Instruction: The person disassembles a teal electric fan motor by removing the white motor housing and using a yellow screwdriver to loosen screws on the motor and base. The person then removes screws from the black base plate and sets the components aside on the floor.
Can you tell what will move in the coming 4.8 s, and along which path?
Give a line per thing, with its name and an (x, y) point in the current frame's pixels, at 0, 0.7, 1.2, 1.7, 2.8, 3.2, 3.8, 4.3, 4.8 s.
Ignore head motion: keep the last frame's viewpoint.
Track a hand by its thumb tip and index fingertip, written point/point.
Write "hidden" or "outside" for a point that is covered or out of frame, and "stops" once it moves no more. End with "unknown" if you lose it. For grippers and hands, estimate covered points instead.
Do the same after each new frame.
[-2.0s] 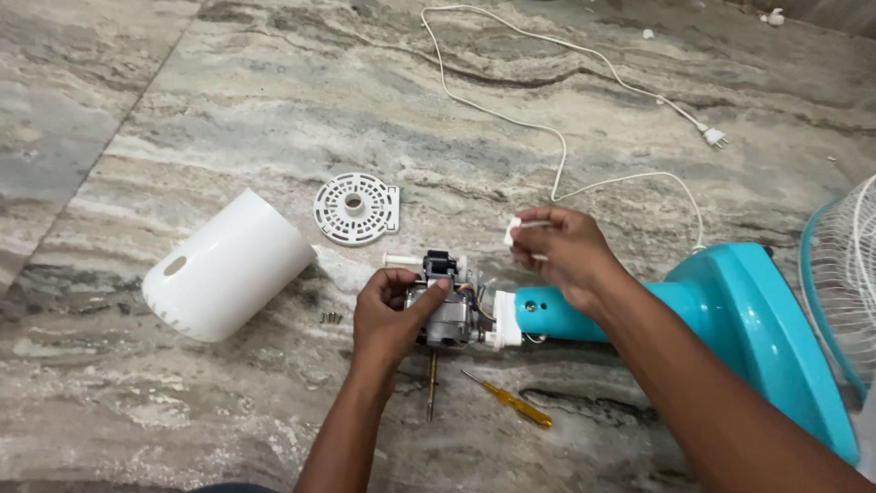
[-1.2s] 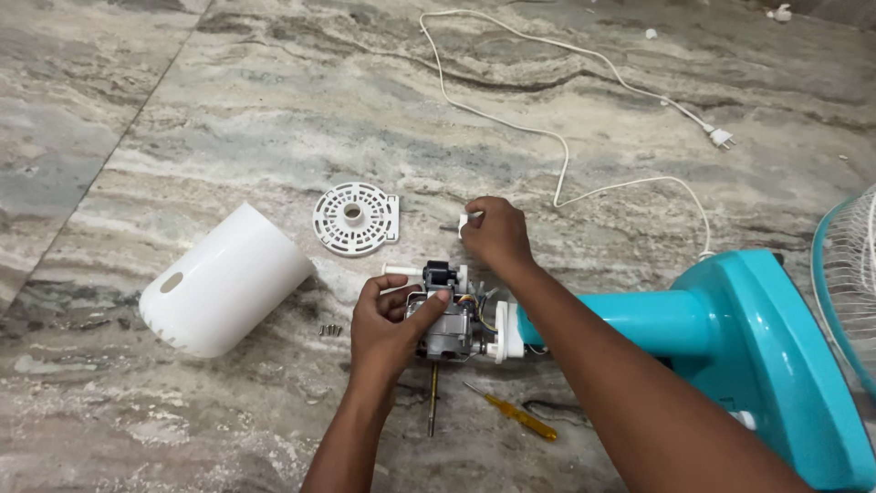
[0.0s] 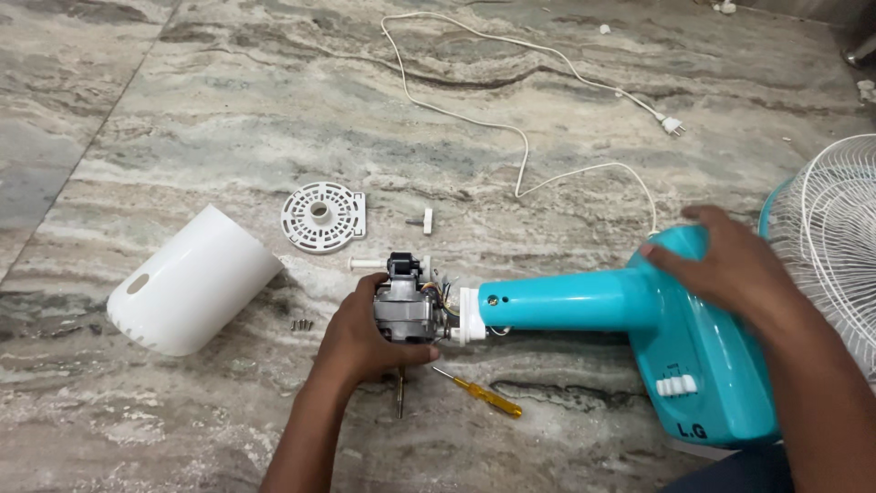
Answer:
white knob with metal bolt: (426, 220) (426, 220) (425, 225) (313, 268) (298, 312) (274, 328) (320, 311) hidden hidden
bunch of small screws: (301, 325) (301, 325) (301, 325) hidden (324, 330) (323, 321) stops
left hand: (435, 352)/(385, 278) (407, 255)/(397, 236) (420, 214)/(424, 215) (281, 254)/(303, 252) (297, 324)/(291, 303) (253, 325)/(254, 319) (322, 342)/(327, 296) (315, 307)/(319, 301) (313, 306)/(317, 295)
right hand: (651, 250)/(695, 210) (644, 273)/(676, 230) (641, 263)/(673, 220) stops

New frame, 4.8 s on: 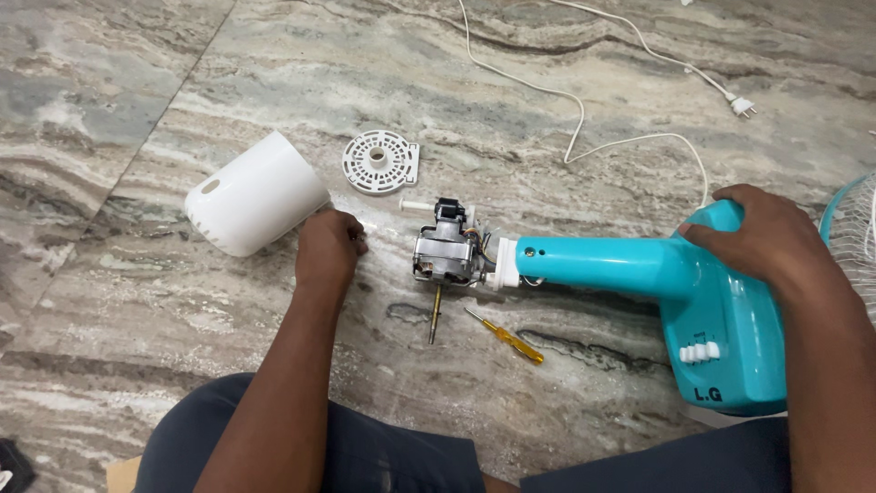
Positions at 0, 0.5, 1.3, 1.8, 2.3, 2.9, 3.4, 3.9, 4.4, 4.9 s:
white knob with metal bolt: hidden hidden (363, 232) (313, 259) stops
teal fan body with motor: (653, 267) (652, 267) (652, 266) (654, 268) (657, 266) (660, 279) (705, 318) (664, 255) (622, 221) (527, 224)
left hand: (354, 240)/(359, 231) (347, 236)/(355, 233) (374, 238)/(363, 226) (437, 238)/(424, 280) (475, 266)/(429, 254) (471, 258)/(433, 248) (421, 154)/(437, 194) (434, 114)/(471, 138) (481, 239)/(522, 235) (447, 272)/(456, 235)
right hand: (684, 235)/(728, 198) (685, 235)/(726, 196) (688, 233)/(728, 196) (708, 230)/(710, 202) (771, 346)/(737, 212) (765, 376)/(700, 319) (802, 307)/(772, 257) (840, 234)/(794, 210) (744, 202)/(721, 199) (611, 193)/(620, 219)

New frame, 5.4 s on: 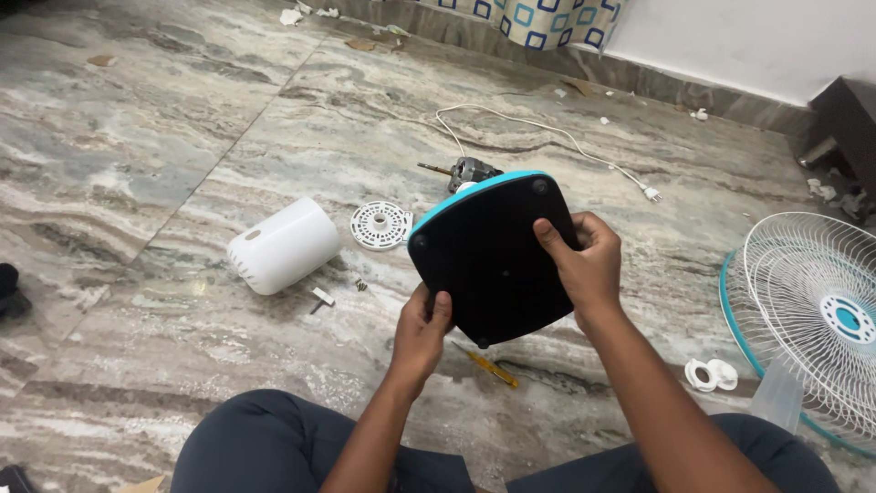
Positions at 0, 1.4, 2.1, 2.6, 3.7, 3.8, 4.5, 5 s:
teal fan body with motor: (491, 252) (499, 253) (496, 235) (497, 226) stops
yellow screwdriver: (490, 366) (469, 393) (535, 298) (476, 283) (454, 277) (453, 276) (440, 262) (436, 257)
left hand: (447, 288)/(455, 283) (435, 276)/(424, 250) (428, 260)/(405, 219) (430, 255)/(407, 214) (432, 258)/(409, 214) (440, 262)/(408, 213) (448, 269)/(408, 212) (446, 268)/(407, 212)
right hand: (536, 221)/(550, 236) (475, 409)/(481, 402) (519, 308)/(524, 284) (443, 293)/(466, 255) (419, 286)/(440, 249) (418, 280)/(440, 247) (438, 273)/(433, 274) (416, 292)/(432, 263)

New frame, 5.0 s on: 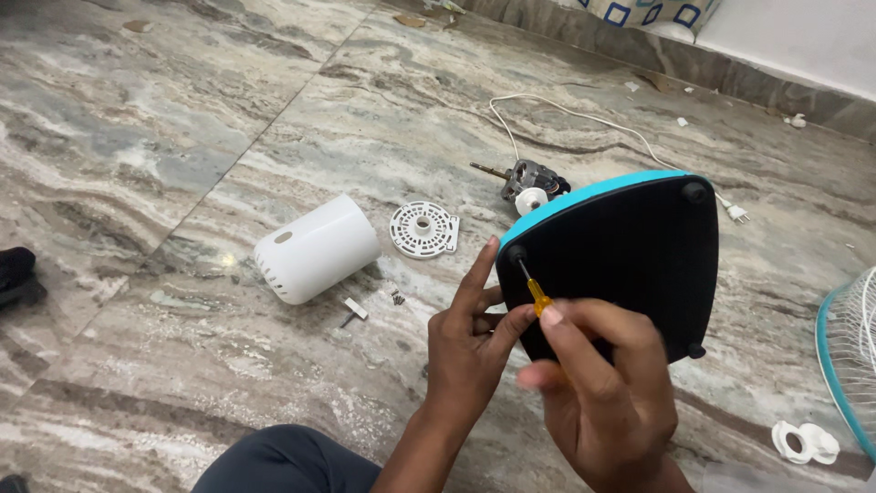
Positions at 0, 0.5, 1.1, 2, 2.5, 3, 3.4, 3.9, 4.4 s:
teal fan body with motor: (606, 260) (606, 259) (602, 262) (603, 263) (600, 262) (599, 262) (591, 268) (606, 287) (613, 275)
yellow screwdriver: (545, 307) (546, 339) (532, 317) (543, 342) (538, 314) (550, 325) (554, 329) (579, 386) (595, 377)
left hand: (535, 309)/(491, 236) (530, 309)/(487, 235) (524, 309)/(487, 236) (526, 310)/(483, 235) (523, 308)/(480, 237) (525, 306)/(478, 233) (514, 306)/(473, 263) (532, 346)/(484, 282) (544, 339)/(490, 272)
right hand: (518, 351)/(549, 320) (518, 359)/(564, 355) (524, 365)/(519, 363) (500, 395)/(526, 369) (528, 364)/(549, 360) (511, 375)/(530, 346) (543, 368)/(568, 343) (562, 422)/(605, 411) (580, 415)/(632, 408)

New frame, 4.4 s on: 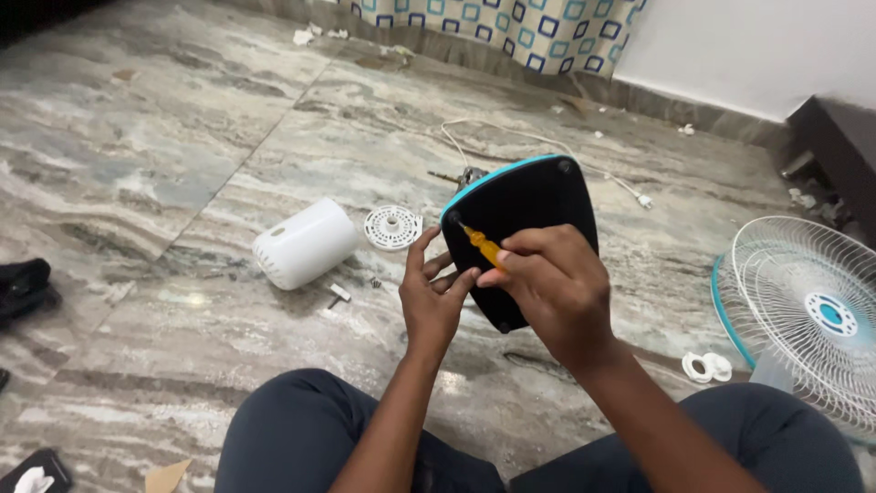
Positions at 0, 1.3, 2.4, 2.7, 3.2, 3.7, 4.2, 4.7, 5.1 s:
yellow screwdriver: (486, 248) (493, 243) (483, 231) (485, 230) (486, 229) (489, 238) (483, 236) (487, 250) (489, 235)
right hand: (482, 276)/(505, 259) (486, 274)/(496, 254) (498, 270)/(479, 254) (497, 268)/(483, 247) (491, 265)/(481, 244) (489, 269)/(484, 252) (493, 268)/(483, 253) (473, 288)/(479, 263) (498, 270)/(487, 259)

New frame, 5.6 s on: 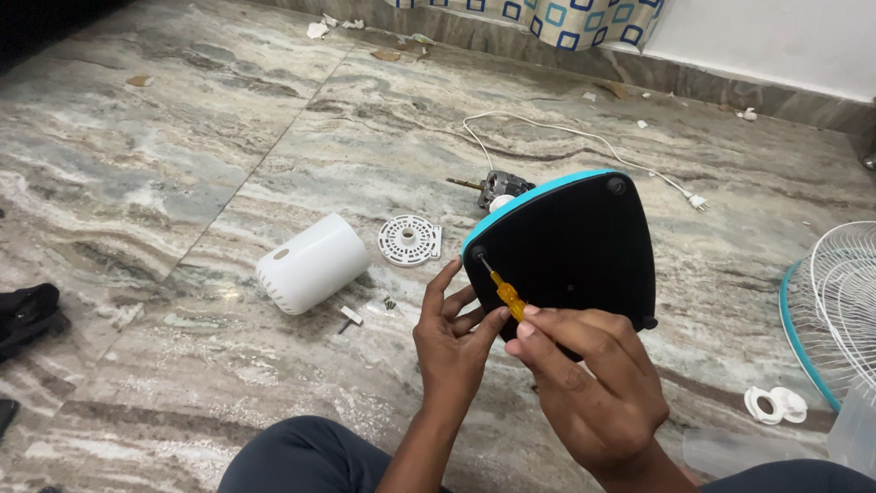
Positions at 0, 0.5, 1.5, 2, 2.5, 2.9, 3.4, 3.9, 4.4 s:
teal fan body with motor: (560, 251) (561, 249) (559, 249) (573, 252) (586, 258) (587, 259) (588, 258) (583, 259) (573, 257)
yellow screwdriver: (513, 301) (520, 312) (534, 309) hidden hidden hidden hidden (616, 286) (581, 314)
left hand: (505, 312)/(459, 259) (505, 311)/(459, 257) (506, 311)/(458, 258) (519, 320)/(476, 271) (537, 332)/(496, 283) (537, 335)/(496, 283) (538, 333)/(497, 282) (542, 332)/(494, 277) (528, 324)/(491, 266)
right hand: (506, 345)/(522, 325) (496, 367)/(542, 334) (565, 331)/(560, 327) (513, 304)/(531, 280) (515, 297)/(524, 278) (521, 302)/(529, 281) (521, 299)/(533, 277) (597, 285)/(626, 231) (567, 313)/(595, 298)

